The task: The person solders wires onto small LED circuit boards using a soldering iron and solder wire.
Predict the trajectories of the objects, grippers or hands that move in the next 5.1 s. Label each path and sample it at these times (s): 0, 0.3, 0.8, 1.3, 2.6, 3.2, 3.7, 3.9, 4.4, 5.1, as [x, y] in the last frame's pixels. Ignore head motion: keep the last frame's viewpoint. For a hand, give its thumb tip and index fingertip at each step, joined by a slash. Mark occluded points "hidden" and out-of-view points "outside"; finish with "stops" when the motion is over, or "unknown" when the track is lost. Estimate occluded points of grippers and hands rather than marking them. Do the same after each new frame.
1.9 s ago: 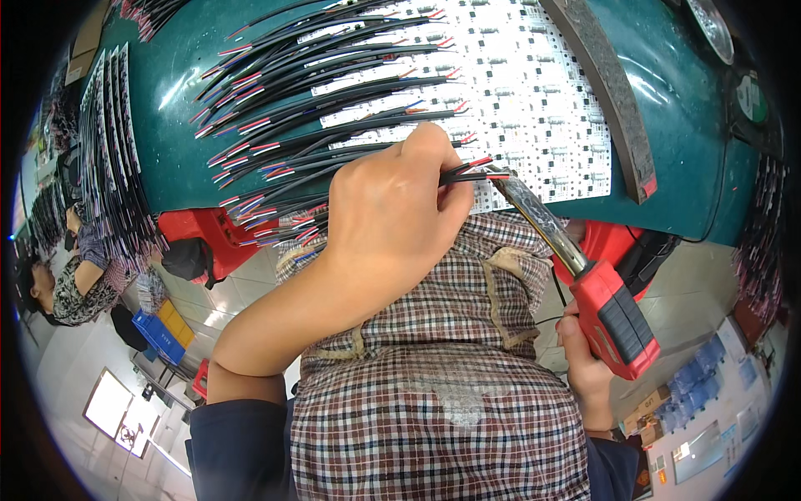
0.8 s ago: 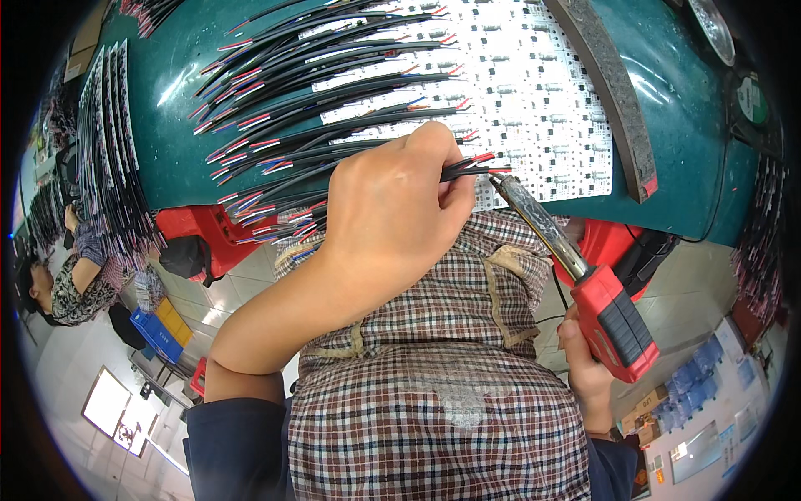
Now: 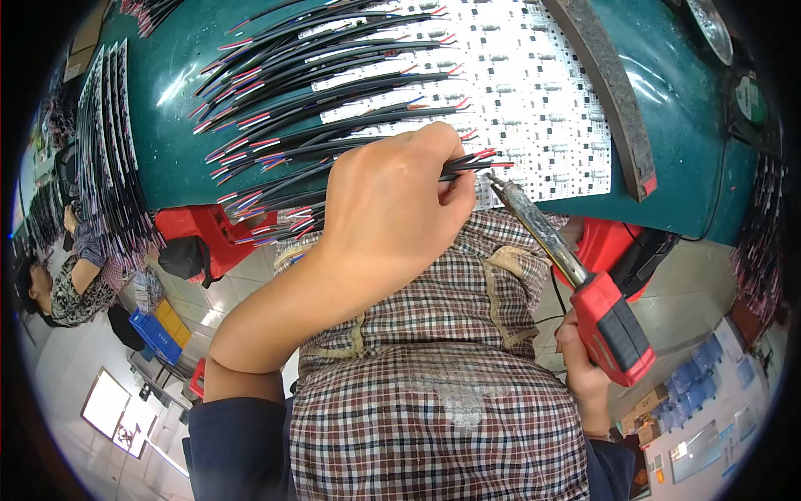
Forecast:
red soldering gun: [591, 291] [609, 292] [614, 296] [590, 297] [582, 303] [580, 308] [613, 304] [628, 291] [646, 270] [685, 272]
bunch of black wires with red and white tips: [453, 167] [456, 166] [450, 161] [455, 199] [455, 195] [458, 190] [461, 189] [472, 187] outside hidden
left hand: [463, 174]/[446, 168] [462, 175]/[447, 166] [448, 156]/[446, 136] [454, 204]/[446, 193] [460, 198]/[447, 193] [460, 197]/[449, 193] [464, 194]/[451, 190] [458, 201]/[452, 192] outside outside
right hand: [552, 333]/[563, 312] [560, 333]/[572, 314] [565, 334]/[577, 313] [551, 340]/[563, 316] [550, 343]/[557, 327] [546, 345]/[557, 328] [567, 337]/[575, 322] [585, 319]/[587, 315] [605, 306]/[609, 295] [638, 298]/[637, 290]

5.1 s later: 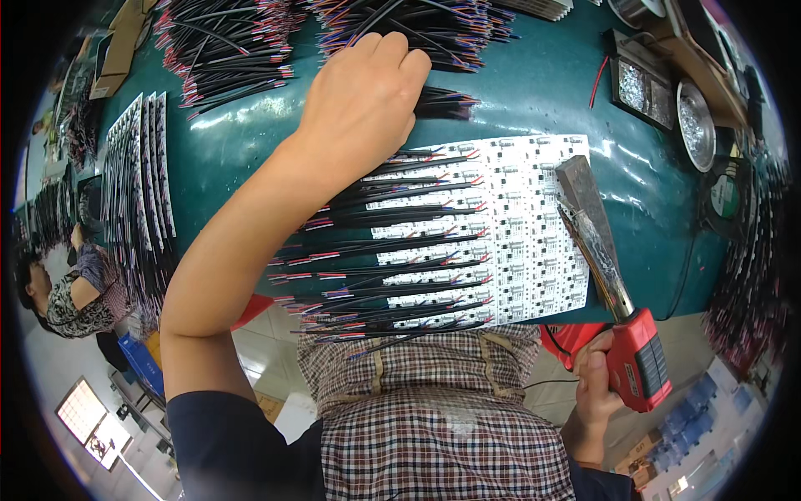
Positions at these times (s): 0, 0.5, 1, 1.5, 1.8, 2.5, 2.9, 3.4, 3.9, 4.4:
red soldering gun: [631, 328] [632, 322] [639, 316] [621, 286] [609, 271] [612, 267] [617, 275] [620, 277] [652, 258] hidden
bundle of black wires with blue and orange tips: [419, 101] [327, 14] [381, 13] [461, 149] [461, 160] [473, 165] [470, 151] [480, 158] [483, 156] [472, 152]
left hand: [390, 100]/[408, 74] [352, 31]/[359, 15] [398, 23]/[408, 8] [467, 150]/[461, 134] [471, 164]/[450, 152] [468, 167]/[454, 156] [473, 163]/[459, 149] [473, 168]/[459, 156] [477, 175]/[457, 159] [466, 161]/[449, 152]
right hand: [591, 350]/[592, 345] [589, 347]/[592, 340] [597, 341]/[600, 331] [584, 327]/[594, 304] [565, 327]/[579, 301] [572, 316]/[586, 299] [579, 325]/[599, 292] [580, 319]/[595, 305] [612, 305]/[619, 291] unknown

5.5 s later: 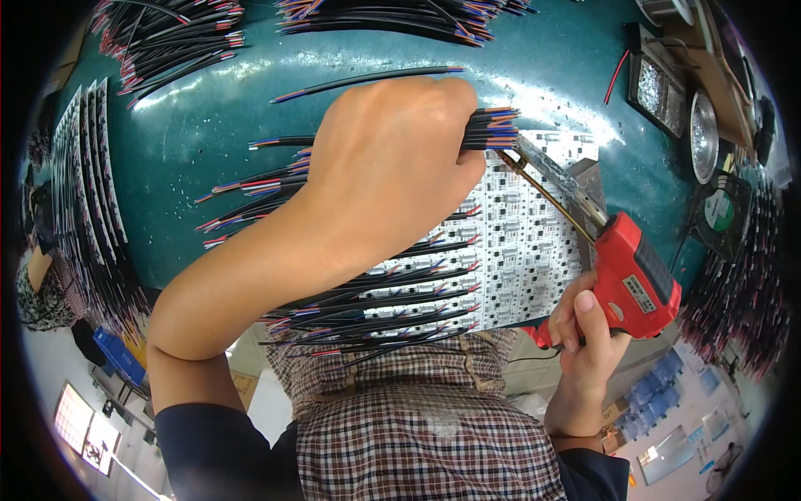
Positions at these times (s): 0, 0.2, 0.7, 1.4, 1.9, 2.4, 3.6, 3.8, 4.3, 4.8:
red soldering gun: [615, 240] [615, 245] [623, 248] [603, 242] [640, 257] [664, 232] [595, 138] [609, 144] [633, 165] [630, 182]
bundle of black wires with blue and orange tips: [476, 130] [475, 130] [468, 129] [470, 140] [456, 98] hidden [362, 57] stops
left hand: [465, 143]/[443, 130] [465, 142]/[444, 128] [460, 140]/[441, 125] [456, 150]/[442, 131] [435, 120]/[431, 90] [488, 159]/[515, 97] [575, 288]/[536, 153] [574, 288]/[542, 170] [588, 311]/[556, 194] [583, 314]/[553, 225]
right hand: [584, 288]/[578, 277] [583, 292]/[577, 281] [587, 298]/[584, 274] [565, 293]/[574, 272] [599, 296]/[598, 283] [626, 295]/[618, 242] [595, 331]/[618, 329] [595, 326]/[607, 338] [589, 334]/[600, 350] [590, 326]/[603, 340]

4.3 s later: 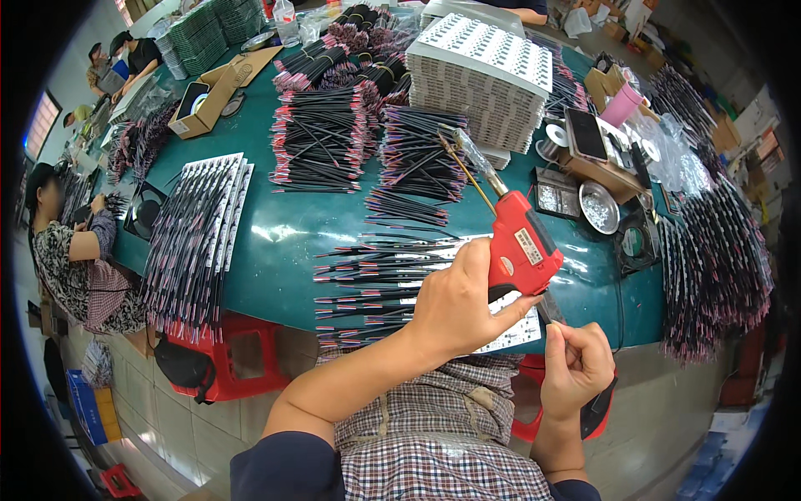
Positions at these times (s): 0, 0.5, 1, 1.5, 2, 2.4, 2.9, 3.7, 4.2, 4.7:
red soldering gun: [513, 218] [517, 227] [524, 232] [556, 289] [577, 305] [570, 310] [566, 311] [557, 314] [553, 315] [559, 316]
short piece of solder wire: [546, 313] [545, 312] [547, 309] [525, 278] [500, 245] [498, 235] [482, 240] [471, 240] [462, 234] [457, 234]
left hand: [532, 302]/[489, 244] [532, 309]/[493, 259] [533, 315]/[495, 283] [527, 346]/[530, 280] [488, 239]/[485, 241] [492, 238]/[490, 240] [480, 246]/[468, 242] [461, 245]/[461, 241] [453, 238]/[449, 236] [451, 224]/[445, 226]
right hand: [548, 329]/[556, 329] [545, 322]/[553, 319] [546, 319]/[554, 314] [549, 320]/[528, 284] [568, 334]/[544, 325] [559, 340]/[537, 342] [553, 343]/[529, 341] [544, 346]/[520, 342] [540, 347]/[517, 344] [553, 348]/[528, 345]

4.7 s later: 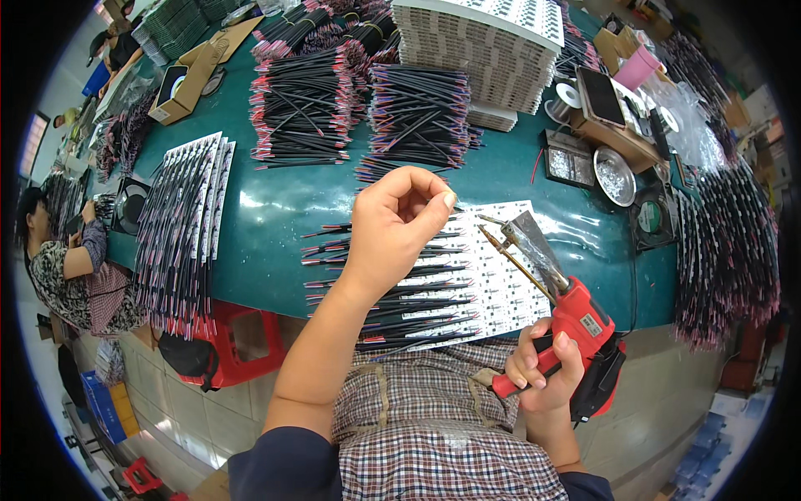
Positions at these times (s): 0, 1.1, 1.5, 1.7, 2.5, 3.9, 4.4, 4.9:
red soldering gun: [572, 301] [661, 344] [633, 302] [618, 290] [594, 264] [557, 281] stops
bundle of black wires with blue and orange tips: [382, 170] [382, 170] [382, 170] [413, 187] [411, 168] [469, 223] stops
left hand: [452, 196]/[444, 198] [595, 175]/[593, 172] [438, 181]/[434, 172] [405, 196]/[421, 170] [405, 181]/[411, 164] [452, 230]/[447, 219] stops
right hand: [564, 335]/[537, 332] [648, 366]/[636, 350] [604, 349]/[603, 306] [586, 342]/[586, 299] [584, 313]/[570, 287] [533, 324]/[538, 308] [540, 323]/[548, 304] [536, 325]/[541, 309]

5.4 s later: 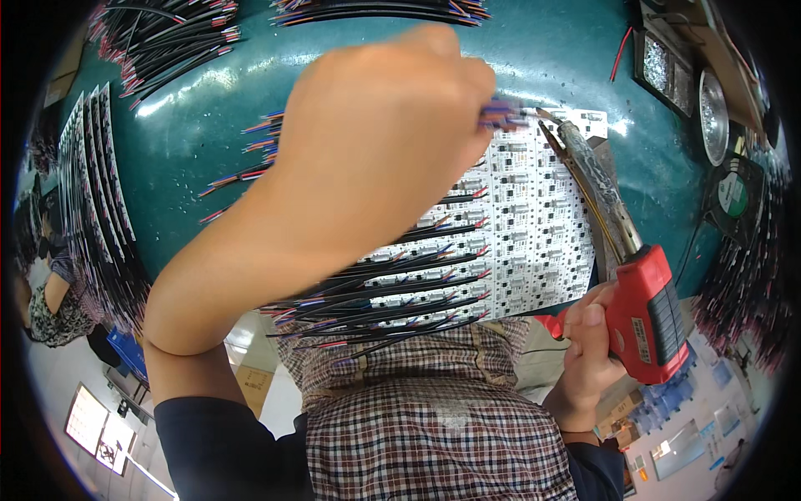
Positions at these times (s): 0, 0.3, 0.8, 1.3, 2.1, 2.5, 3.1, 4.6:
red soldering gun: [640, 268] [655, 283] [650, 287] [597, 276] [607, 277] [598, 278] [614, 288] [588, 288]
bundle of black wires with blue and orange tips: [493, 114] [271, 21] [387, 19] [468, 141] [477, 145] [469, 136] [491, 147] [473, 169]
left hand: [470, 117]/[460, 94] outside [454, 52]/[429, 11] [463, 156]/[445, 134] [461, 166]/[442, 151] [468, 151]/[453, 136] [469, 158]/[446, 151] [467, 182]/[455, 167]
right hand: [585, 305]/[597, 294] [601, 309]/[605, 304] [599, 317]/[600, 316] [547, 319]/[558, 304] [557, 315]/[569, 298] [558, 315]/[566, 306] [563, 319]/[571, 322] [543, 331]/[551, 316]

